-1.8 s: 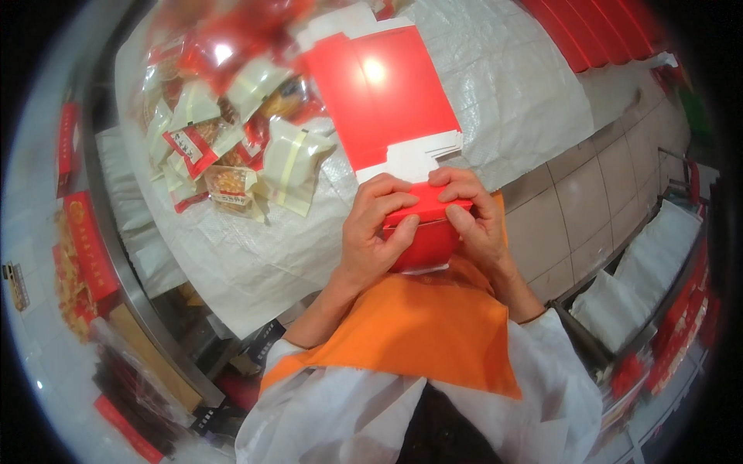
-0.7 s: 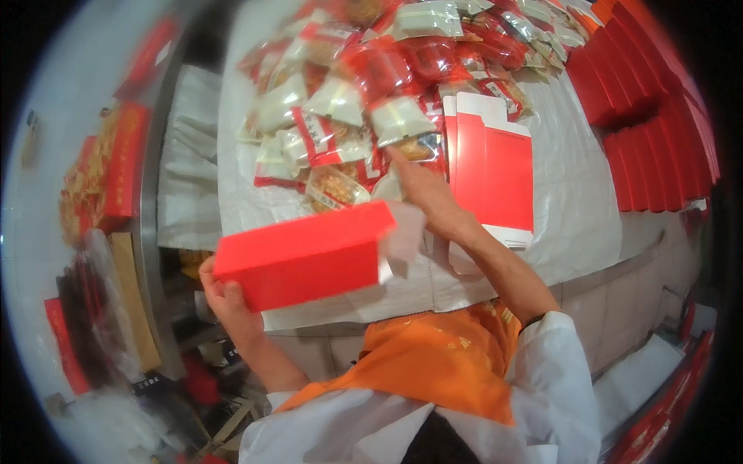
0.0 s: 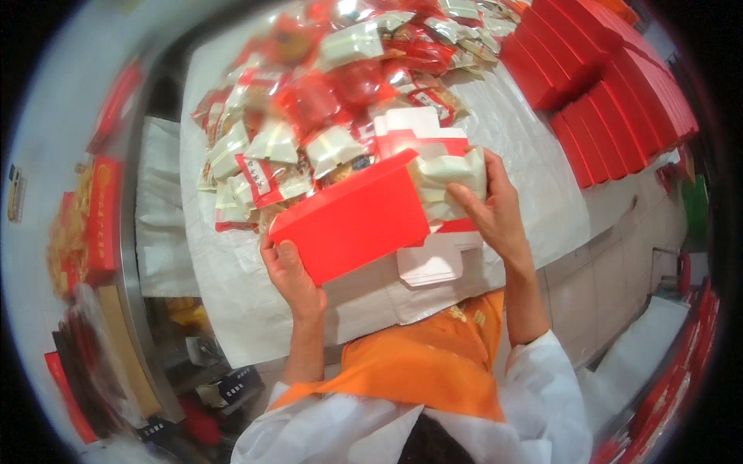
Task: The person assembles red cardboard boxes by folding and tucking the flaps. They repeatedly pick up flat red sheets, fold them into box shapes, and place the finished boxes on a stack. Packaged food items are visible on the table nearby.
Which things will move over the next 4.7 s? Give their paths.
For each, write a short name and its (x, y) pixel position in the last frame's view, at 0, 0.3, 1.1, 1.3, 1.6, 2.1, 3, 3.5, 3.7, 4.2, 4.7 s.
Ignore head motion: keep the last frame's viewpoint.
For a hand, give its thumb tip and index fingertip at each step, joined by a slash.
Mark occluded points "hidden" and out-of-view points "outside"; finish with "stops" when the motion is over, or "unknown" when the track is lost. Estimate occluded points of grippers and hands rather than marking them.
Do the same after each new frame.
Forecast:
red cardboard box: (352, 220) (355, 208) (452, 257) (449, 315) (440, 323) (435, 320) (439, 321) (440, 320) (437, 323) (508, 222) (512, 97)
cream mooncake packet: (448, 186) (445, 167) hidden hidden hidden hidden hidden hidden hidden hidden hidden
left hand: (280, 241)/(279, 226) (291, 233)/(291, 216) (387, 284)/(374, 252) (415, 313)/(408, 270) (417, 283)/(424, 260) (428, 272)/(417, 279) (427, 293)/(423, 280) (423, 300)/(425, 285) (418, 305)/(420, 291) (398, 230)/(405, 218) (363, 236)/(370, 231)
right hand: (450, 188)/(466, 148) (474, 179)/(487, 150) (492, 241)/(499, 208) (469, 294)/(463, 268) (458, 306)/(457, 282) (463, 297)/(463, 293) (470, 290)/(474, 276) (476, 290)/(469, 284) (469, 300)/(464, 297) (555, 203)/(551, 189) (521, 120)/(518, 122)

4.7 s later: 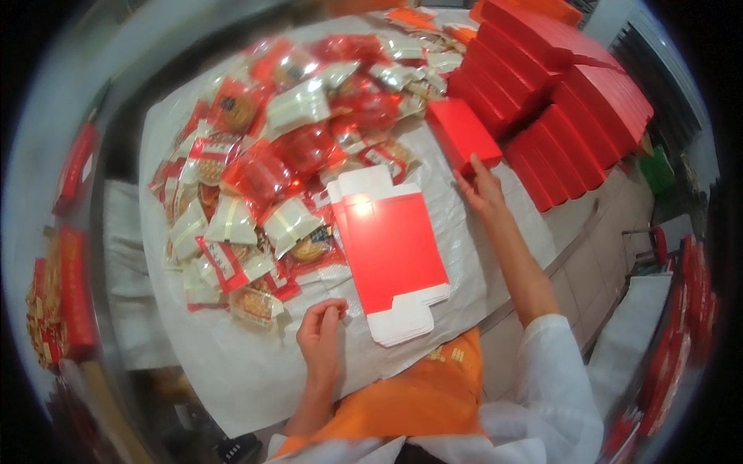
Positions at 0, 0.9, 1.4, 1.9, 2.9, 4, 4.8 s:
red cardboard box: (390, 249) (392, 246) (426, 229) (460, 267) (418, 366) (418, 356) (407, 359)
left hand: (332, 307)/(339, 300) (369, 239)/(366, 233) (393, 268)/(403, 283) (433, 288)/(429, 273) (408, 372)/(385, 331) (408, 351)/(406, 336) (409, 368)/(399, 347)
right hand: (474, 157)/(472, 158) (413, 283)/(414, 248) (470, 284)/(451, 273) (473, 311)/(461, 290) (436, 349)/(433, 337) (436, 344)/(435, 336) (421, 364)/(415, 353)

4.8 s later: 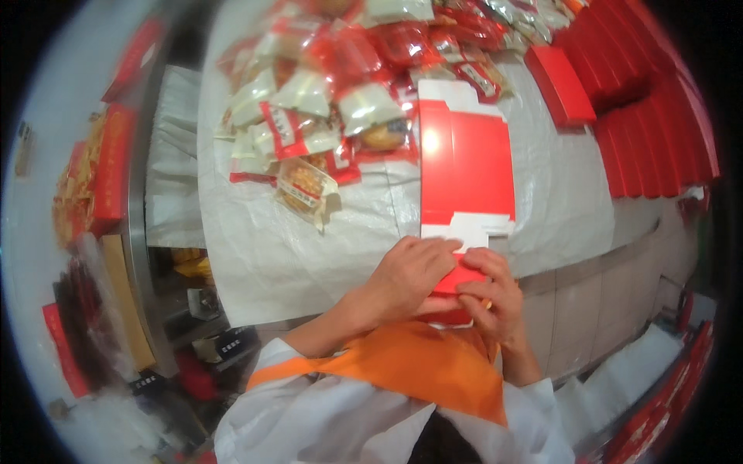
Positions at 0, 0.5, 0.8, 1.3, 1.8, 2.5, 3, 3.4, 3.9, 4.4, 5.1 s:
red cardboard box: (455, 284) (339, 253) (316, 207) (381, 169) (449, 176) (491, 270) (482, 310) (481, 306) (480, 303) (487, 303) (491, 304)
cream mooncake packet: (368, 108) (364, 111) (424, 55) (573, 126) (532, 165) hidden hidden hidden hidden hidden hidden
left hand: (452, 295)/(451, 267) (299, 249)/(279, 225) (265, 230)/(264, 215) (310, 205)/(295, 185) (366, 194)/(351, 167) (416, 277)/(400, 232) (450, 253)/(460, 251) (471, 247)/(468, 255) (457, 275)/(456, 265) (463, 273)/(469, 264) (471, 271)/(477, 261)
right hand: (466, 295)/(466, 279) (370, 128)/(346, 105) (453, 62)/(443, 42) (593, 140)/(587, 113) (537, 166)/(536, 131) (524, 258)/(533, 216) (512, 282)/(500, 281) (539, 290)/(500, 287) (516, 277)/(508, 279) (507, 278)/(510, 270) (506, 295)/(512, 274)

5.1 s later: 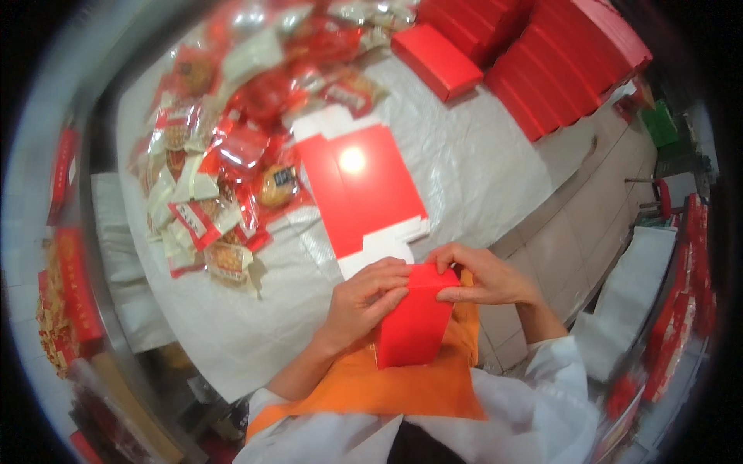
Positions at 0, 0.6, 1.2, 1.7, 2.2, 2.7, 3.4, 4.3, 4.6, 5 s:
red cardboard box: (414, 316) (449, 52) stops
red cardboard box: (362, 188) (362, 188) (354, 185) (343, 170) (414, 212) (395, 218) (400, 313) (402, 322) (400, 322) (394, 328)
left hand: (395, 286)/(397, 274) (307, 250)/(315, 242) (360, 230)/(324, 201) (301, 190)/(313, 176) (366, 224)/(375, 220) (390, 238)/(372, 220) (378, 305)/(352, 261) (386, 287)/(378, 266) (379, 284)/(381, 270) (380, 300)/(379, 289)
right hand: (443, 292)/(441, 271) (474, 75)/(469, 76) (384, 228)/(377, 185) (434, 247)/(424, 224) (461, 240)/(428, 229) (398, 287)/(389, 278) (429, 274)/(422, 261) (430, 274)/(423, 261) (432, 265)/(420, 261) (430, 272)/(423, 280)

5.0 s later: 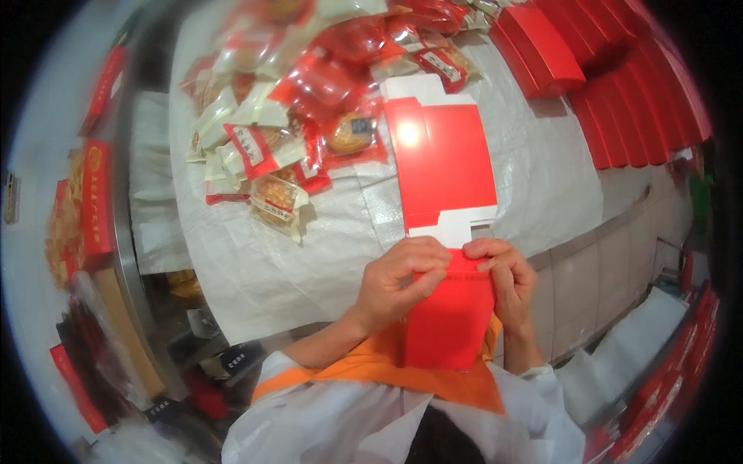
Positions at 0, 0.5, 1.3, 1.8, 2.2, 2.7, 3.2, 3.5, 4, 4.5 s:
red cardboard box: (449, 309) (354, 263) (348, 184) (360, 183) (375, 175) (388, 184) (461, 259) (436, 302) stops
red mooncake packet: (325, 84) (325, 84) (457, 77) (454, 99) (448, 95) hidden hidden hidden hidden hidden
left hand: (437, 276)/(440, 265) (322, 258)/(305, 216) (290, 223)/(261, 201) (306, 224)/(278, 200) (320, 219)/(294, 192) (318, 212)/(300, 185) (420, 301)/(415, 261) (414, 283)/(411, 250) (428, 276)/(423, 263) (426, 261)/(427, 251)
right hand: (490, 261)/(482, 268) (353, 129)/(353, 99) (444, 79)/(479, 42) (481, 96)/(485, 78) (463, 117)/(469, 103) (466, 175)/(456, 144) (493, 208)/(488, 184) (467, 264)/(464, 262) (469, 267)/(481, 252) (474, 258)/(472, 254)

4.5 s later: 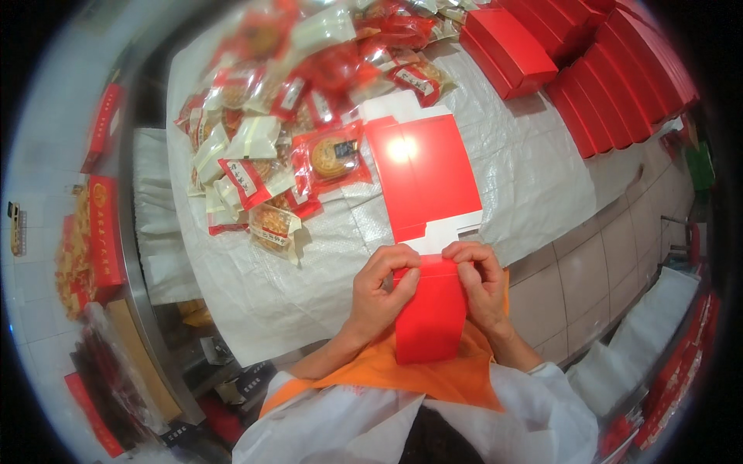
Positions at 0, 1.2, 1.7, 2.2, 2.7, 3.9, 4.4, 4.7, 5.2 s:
red cardboard box: (514, 46) (514, 46) (514, 46) (501, 55) (501, 59) (505, 56) (504, 52) (497, 55) (494, 56)
red cardboard box: (430, 309) (521, 40) (520, 39) (517, 45) (523, 49) (505, 30) (494, 19) (496, 18) (501, 27)
left hand: (415, 273)/(414, 264) (366, 230)/(368, 224) (411, 151)/(409, 129) (456, 39)/(469, 15) (449, 32)/(457, 23) (480, 29)/(460, 23) (479, 30)/(462, 24) (472, 4)/outside outside
right hand: (462, 265)/(459, 262) (553, 63)/(539, 64) (537, 104)/(550, 96) (521, 115)/(537, 96) (521, 120)/(535, 100) (507, 107)/(526, 85) unknown

